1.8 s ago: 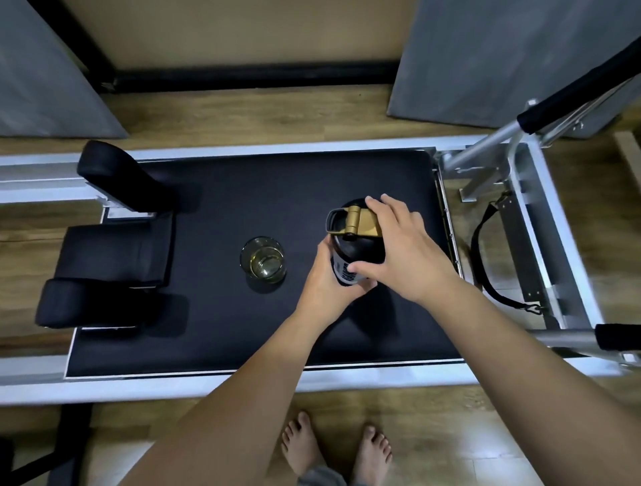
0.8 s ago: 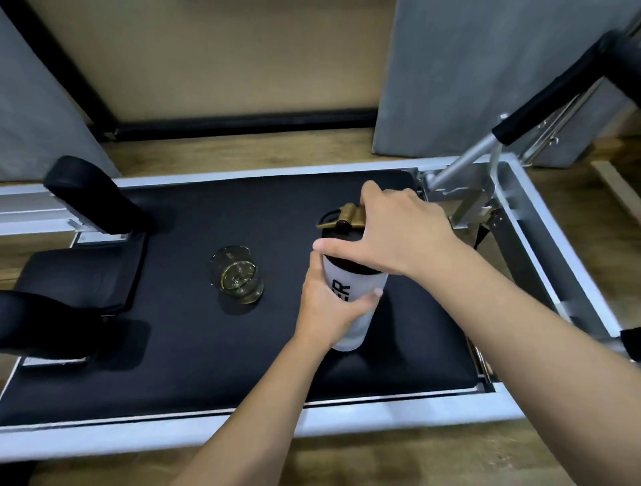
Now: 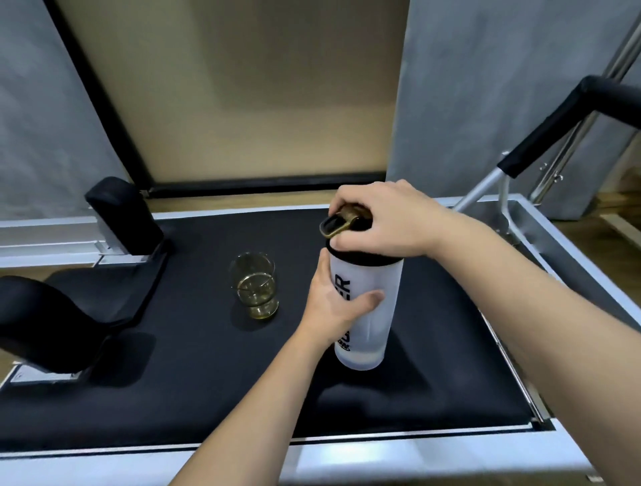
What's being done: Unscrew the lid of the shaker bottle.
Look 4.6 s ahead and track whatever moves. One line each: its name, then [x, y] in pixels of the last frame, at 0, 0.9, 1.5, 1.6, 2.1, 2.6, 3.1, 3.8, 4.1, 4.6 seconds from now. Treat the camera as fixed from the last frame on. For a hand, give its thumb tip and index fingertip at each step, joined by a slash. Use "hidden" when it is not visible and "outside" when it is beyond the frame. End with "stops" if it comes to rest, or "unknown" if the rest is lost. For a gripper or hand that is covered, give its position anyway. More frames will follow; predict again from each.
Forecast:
black shaker lid with gold flip cap: [362, 233] [364, 237] [370, 245] [370, 247] [363, 241] [360, 239] [362, 242] [361, 243] [364, 246] [366, 242]
left hand: [384, 290]/[354, 250] [385, 297]/[356, 256] [386, 302]/[356, 262] [384, 302]/[354, 261] [380, 298]/[351, 263] [379, 300]/[350, 262] [381, 299]/[353, 265] [381, 304]/[353, 266] stops
right hand: [326, 239]/[335, 224] [319, 224]/[372, 204] [341, 226]/[365, 221] [355, 230]/[338, 229] [318, 217]/[365, 213] [310, 236]/[357, 216] [309, 197]/[353, 197] [314, 239]/[340, 225] [315, 201]/[369, 206] [321, 232]/[362, 204]

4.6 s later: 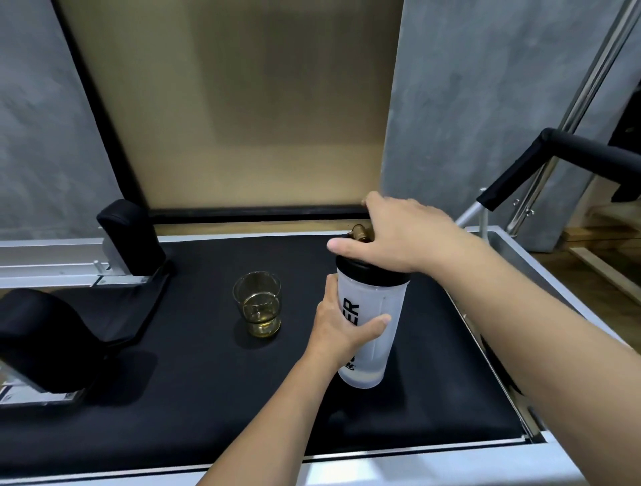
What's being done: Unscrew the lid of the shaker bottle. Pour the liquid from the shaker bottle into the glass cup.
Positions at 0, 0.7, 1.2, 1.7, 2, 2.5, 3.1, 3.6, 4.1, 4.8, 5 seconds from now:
translucent shaker bottle with black lettering: [369, 329] [366, 319] [341, 314] [249, 318] [193, 339] [153, 344] [164, 349] [159, 354] [159, 351] [165, 348] [165, 347]
black shaker lid with gold flip cap: [371, 258] [392, 220] [398, 245] [340, 265] [320, 301] [312, 344] [318, 344] stops
left hand: [385, 319]/[358, 285] [385, 322]/[355, 285] [366, 315]/[335, 270] [272, 325]/[251, 264] [223, 344]/[206, 284] [186, 345]/[167, 297] [197, 333]/[175, 302] [193, 323]/[171, 305] [198, 319]/[185, 308] [210, 309]/[196, 308] [211, 307]/[197, 311]
right hand: [332, 248]/[365, 225] [366, 238]/[374, 211] [392, 219]/[381, 227] [356, 226]/[331, 241] [337, 265]/[323, 276] [338, 319]/[329, 321] [195, 353]/[207, 333] [175, 352]/[188, 340] [177, 345]/[190, 340] [184, 337]/[195, 339] [185, 338]/[193, 342]

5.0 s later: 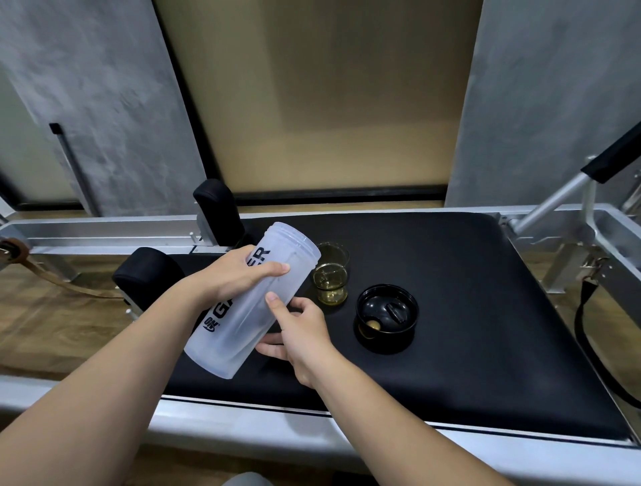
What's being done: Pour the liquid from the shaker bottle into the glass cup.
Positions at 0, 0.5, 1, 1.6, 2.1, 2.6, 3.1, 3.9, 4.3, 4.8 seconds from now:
translucent shaker bottle with black lettering: [252, 300] [252, 299] [254, 292] [256, 289] [255, 288] [258, 288] stops
left hand: [291, 267]/[277, 273] [290, 258]/[282, 273] [295, 251]/[281, 266] [297, 250]/[280, 266] [299, 251]/[280, 265] [302, 250]/[284, 265] [307, 251]/[285, 266] [307, 253]/[283, 266] [302, 245]/[281, 263] [303, 244]/[279, 261]
right hand: [268, 293]/[274, 299] [267, 291]/[274, 299] [269, 284]/[276, 295] [270, 282]/[276, 294] [269, 279]/[277, 292] [273, 278]/[281, 293] [274, 278]/[282, 293] [271, 278]/[279, 295] stops

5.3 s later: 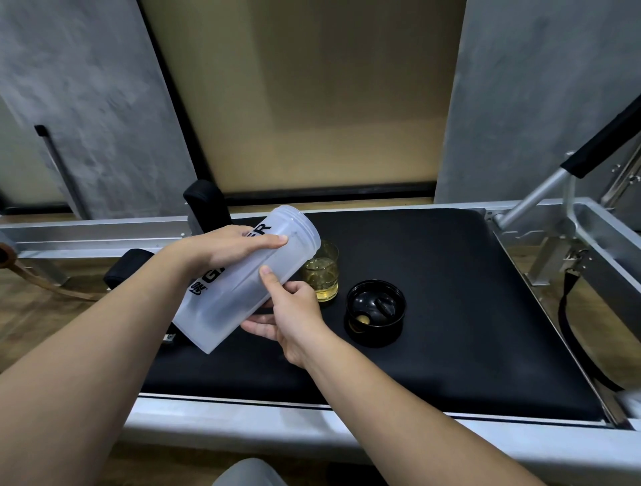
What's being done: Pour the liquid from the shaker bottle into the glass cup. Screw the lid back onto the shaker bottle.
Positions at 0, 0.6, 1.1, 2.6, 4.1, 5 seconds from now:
translucent shaker bottle with black lettering: [246, 279] [245, 279] [250, 277] [267, 247] [313, 296] [317, 295]
black shaker lid with gold flip cap: [376, 309] [376, 309] [376, 309] [376, 309] [373, 309] [381, 297]
left hand: [290, 239]/[268, 258] [289, 238]/[267, 259] [288, 237]/[269, 255] [283, 200]/[277, 203] [329, 298]/[295, 265] [335, 301]/[297, 264]
right hand: [260, 268]/[266, 286] [260, 267]/[265, 286] [263, 267]/[270, 282] [278, 236]/[295, 234] [361, 331]/[401, 273] [365, 300]/[395, 270]

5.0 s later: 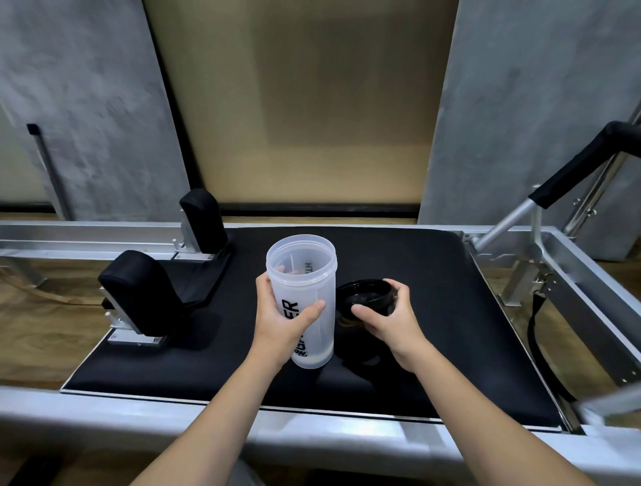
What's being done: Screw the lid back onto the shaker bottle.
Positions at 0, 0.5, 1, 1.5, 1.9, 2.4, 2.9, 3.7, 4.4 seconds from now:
translucent shaker bottle with black lettering: [306, 301] [327, 298] [365, 294] [388, 297] stops
black shaker lid with gold flip cap: [365, 306] [388, 245] [386, 231] [392, 238] [394, 233] [388, 239] stops
left hand: [323, 306]/[289, 272] [343, 302]/[310, 271] [388, 300]/[351, 263] [414, 290]/[374, 257] [414, 284]/[373, 251] [412, 291]/[370, 258] [405, 293]/[369, 261] stops
right hand: [350, 308]/[379, 282] [381, 246]/[398, 222] [373, 254]/[377, 196] [382, 258]/[376, 200] [412, 185]/[430, 172] [379, 251]/[382, 203] [378, 263]/[386, 209] [367, 246]/[409, 218] [358, 239]/[405, 198]

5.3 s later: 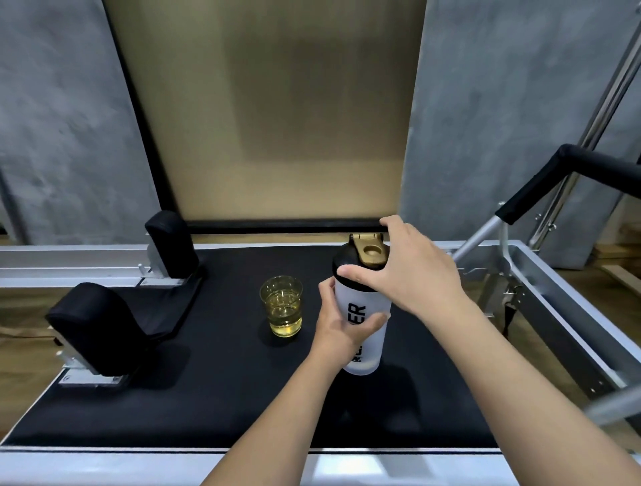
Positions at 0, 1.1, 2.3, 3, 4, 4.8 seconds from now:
left hand: [385, 317]/[346, 283] [385, 317]/[347, 289] [378, 323]/[343, 293] [382, 321]/[345, 287] [379, 326]/[346, 292] [371, 299]/[362, 304]
right hand: [342, 269]/[381, 217] [341, 275]/[384, 237] [365, 268]/[382, 263] [350, 292]/[384, 244] [362, 314]/[366, 245] [336, 289]/[369, 249]

